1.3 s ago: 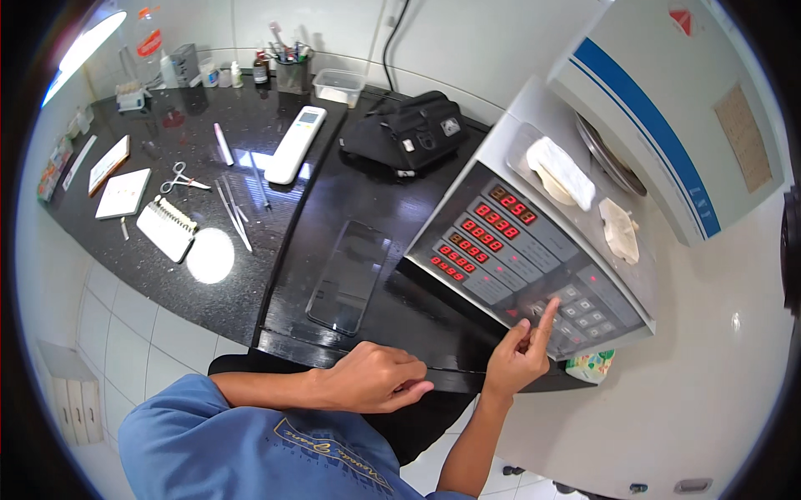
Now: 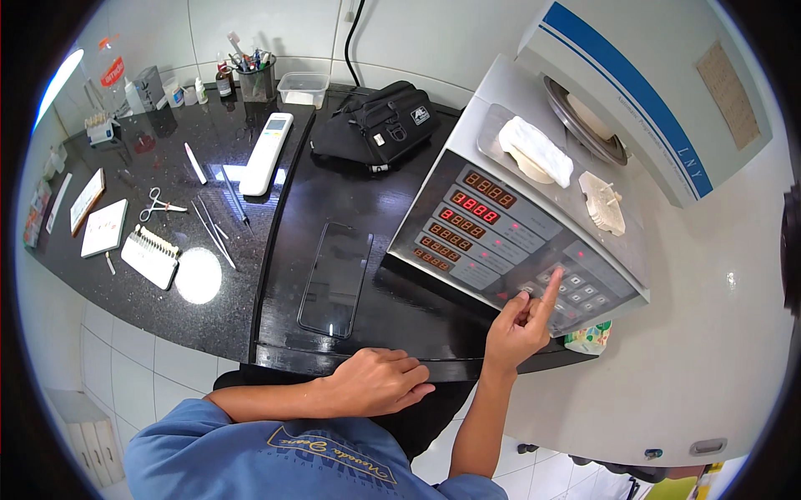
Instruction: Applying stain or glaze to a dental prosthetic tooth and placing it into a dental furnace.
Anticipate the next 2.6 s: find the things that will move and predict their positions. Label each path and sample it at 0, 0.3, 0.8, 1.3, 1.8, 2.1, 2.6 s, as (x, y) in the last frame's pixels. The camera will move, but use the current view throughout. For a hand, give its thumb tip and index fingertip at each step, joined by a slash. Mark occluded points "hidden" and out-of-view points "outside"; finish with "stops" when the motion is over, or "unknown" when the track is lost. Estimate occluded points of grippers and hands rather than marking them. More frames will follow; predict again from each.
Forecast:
left hand: (428, 390)/(411, 382) (429, 390)/(412, 384) (432, 387)/(414, 381) (433, 370)/(414, 366) (447, 399)/(432, 389) (419, 433)/(424, 423) (431, 429)/(446, 425)

